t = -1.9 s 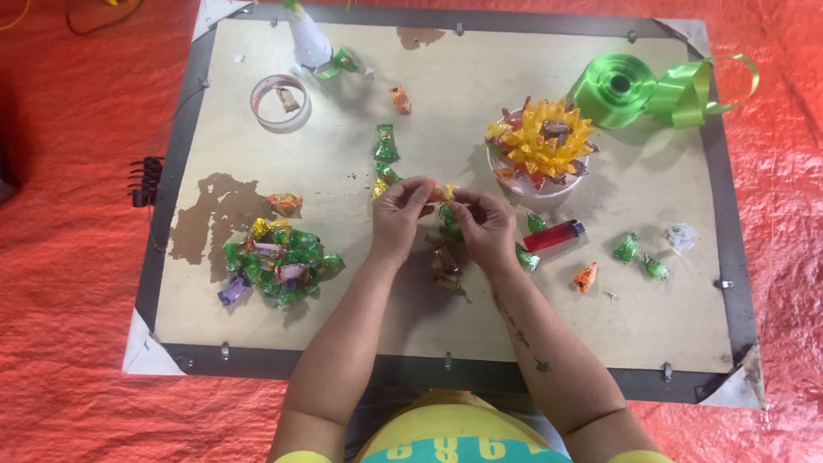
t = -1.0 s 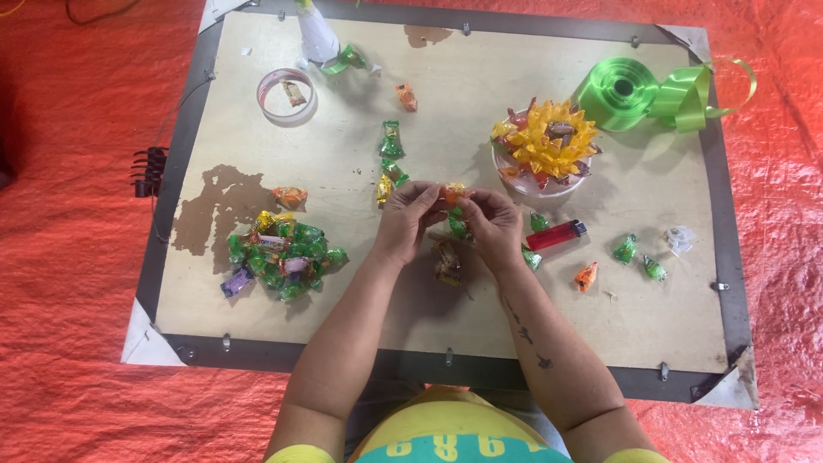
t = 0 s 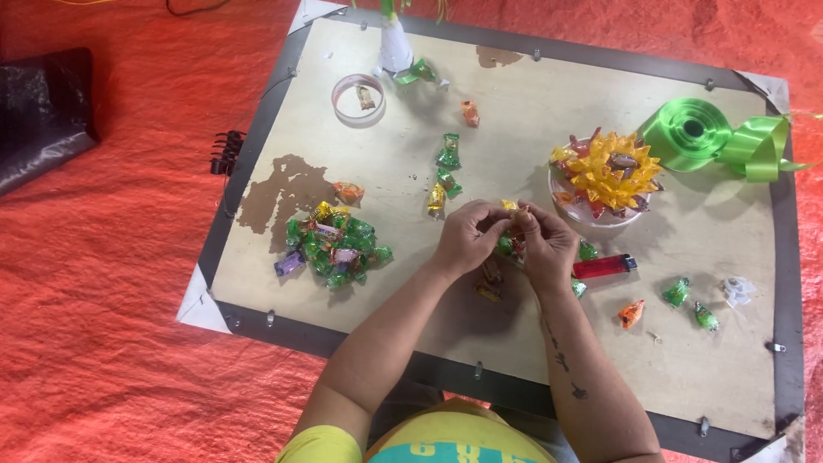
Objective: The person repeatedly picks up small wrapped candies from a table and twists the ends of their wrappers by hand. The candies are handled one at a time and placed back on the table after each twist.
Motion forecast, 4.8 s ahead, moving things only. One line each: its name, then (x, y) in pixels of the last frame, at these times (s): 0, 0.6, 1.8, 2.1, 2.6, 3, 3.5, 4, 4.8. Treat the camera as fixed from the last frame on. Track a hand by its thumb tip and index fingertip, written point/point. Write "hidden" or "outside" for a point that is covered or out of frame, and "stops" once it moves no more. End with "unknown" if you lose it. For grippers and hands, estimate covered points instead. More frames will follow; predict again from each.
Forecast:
orange wrapped candy: (513, 216) (504, 214) (517, 213) (516, 215) (509, 207) (512, 213) (511, 218) (511, 219) (521, 241)
left hand: (513, 216)/(514, 212) (497, 206)/(501, 218) (482, 193)/(493, 204) (501, 206)/(503, 213) (503, 205)/(503, 206) (513, 206)/(513, 207) (511, 209)/(511, 211) (504, 212)/(503, 229) (518, 235)/(511, 243)
right hand: (524, 212)/(521, 203) (508, 215)/(513, 212) (536, 211)/(528, 211) (537, 213)/(532, 212) (503, 224)/(514, 208) (499, 225)/(519, 199) (505, 224)/(510, 212) (510, 224)/(509, 220) (528, 239)/(523, 230)

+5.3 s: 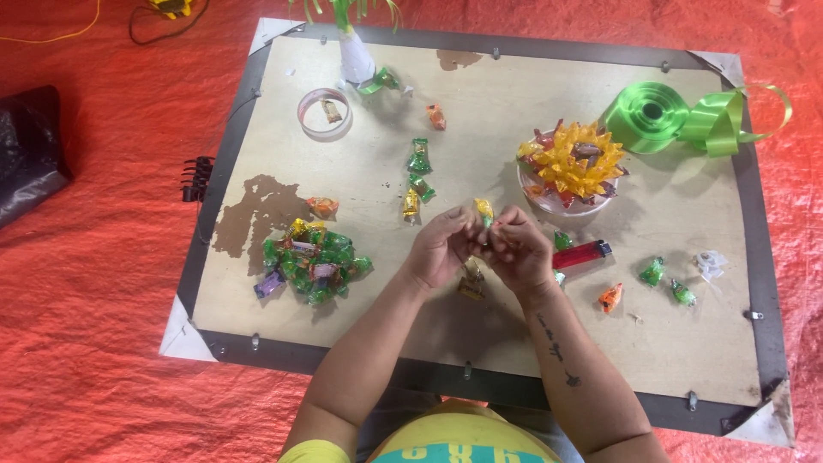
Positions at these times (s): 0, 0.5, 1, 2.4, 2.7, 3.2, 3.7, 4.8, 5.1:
orange wrapped candy: (491, 233) (484, 212) (484, 215) (484, 208) (483, 206) (481, 207) (478, 216) (469, 225) (468, 211)
left hand: (469, 215)/(468, 228) (467, 210)/(472, 198) (456, 201)/(466, 196) (469, 212)/(479, 205) (482, 220)/(478, 205) (480, 212)/(479, 204) (473, 211)/(472, 210) (464, 207)/(470, 218) (451, 196)/(457, 202)
right hand: (502, 228)/(498, 220) (488, 212)/(486, 202) (487, 217)/(485, 200) (496, 209)/(496, 207) (494, 206)/(493, 205) (488, 209)/(489, 204) (486, 209)/(479, 213) (478, 225)/(480, 214) (483, 217)/(484, 196)

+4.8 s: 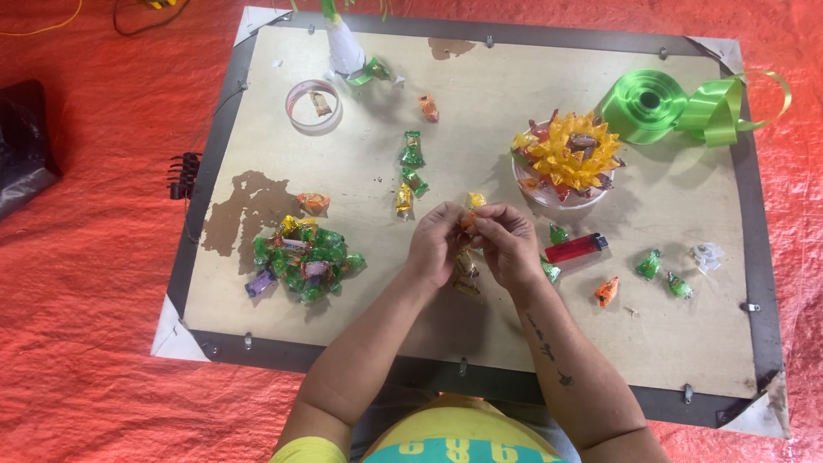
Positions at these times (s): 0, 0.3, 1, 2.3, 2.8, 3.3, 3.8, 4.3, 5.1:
orange wrapped candy: (468, 221) (467, 207) (467, 211) (458, 224) (496, 213) (480, 209) (485, 210) (470, 216) (470, 216)
left hand: (463, 204)/(469, 215) (450, 192)/(456, 198) (456, 201)/(464, 196) (447, 197)/(457, 196) (492, 222)/(491, 208) (477, 208)/(477, 196) (478, 213)/(485, 209) (459, 203)/(474, 204) (463, 204)/(466, 206)
right hand: (478, 221)/(480, 210) (483, 213)/(484, 192) (464, 221)/(473, 199) (465, 219)/(465, 215) (518, 198)/(497, 211) (482, 208)/(488, 194) (517, 200)/(494, 197) (483, 211)/(487, 212) (482, 210)/(473, 217)

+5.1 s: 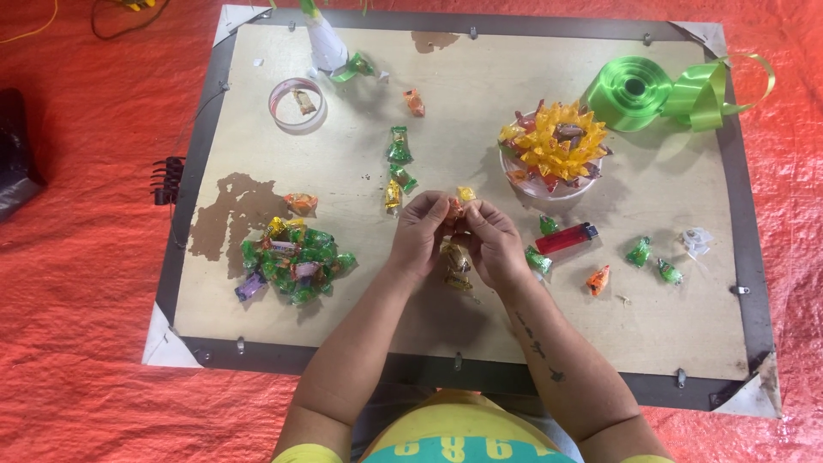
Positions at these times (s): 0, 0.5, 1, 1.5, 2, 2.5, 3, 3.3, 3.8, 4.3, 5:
orange wrapped candy: (457, 210) (458, 199) (467, 201) (469, 203) (467, 202) (461, 203) (451, 209) (454, 209) (434, 219) (428, 214) (445, 203)
left hand: (449, 198)/(453, 200) (451, 193)/(451, 186) (466, 205)/(467, 197) (463, 205)/(469, 197) (460, 208)/(468, 202) (451, 201)/(460, 199) (436, 197)/(461, 208) (450, 196)/(459, 204) (433, 192)/(433, 194) (405, 179)/(426, 198) (435, 187)/(449, 196)
right hand: (468, 203)/(460, 211) (462, 207)/(465, 202) (468, 208)/(465, 199) (479, 204)/(469, 201) (472, 198)/(465, 204) (464, 205)/(462, 203) (465, 204)/(459, 217) (470, 202)/(463, 214) (500, 188)/(499, 191) (528, 179)/(529, 171) (479, 197)/(484, 192)

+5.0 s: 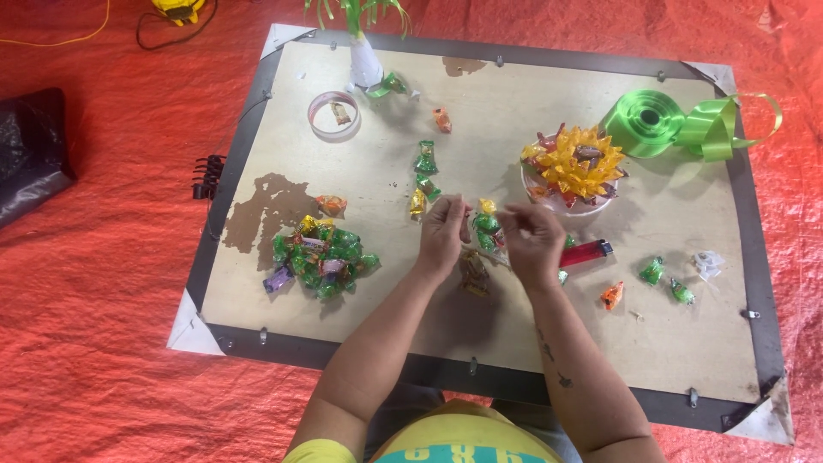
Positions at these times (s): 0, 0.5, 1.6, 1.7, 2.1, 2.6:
left hand: (458, 200)/(471, 209) (483, 220)/(484, 197) (466, 214)/(462, 219) (466, 215)/(462, 220) (451, 204)/(454, 214) (447, 204)/(449, 207)
right hand: (500, 212)/(504, 208) (492, 212)/(492, 208) (492, 220)/(486, 230) (492, 219)/(485, 234) (512, 221)/(507, 238) (490, 226)/(489, 220)

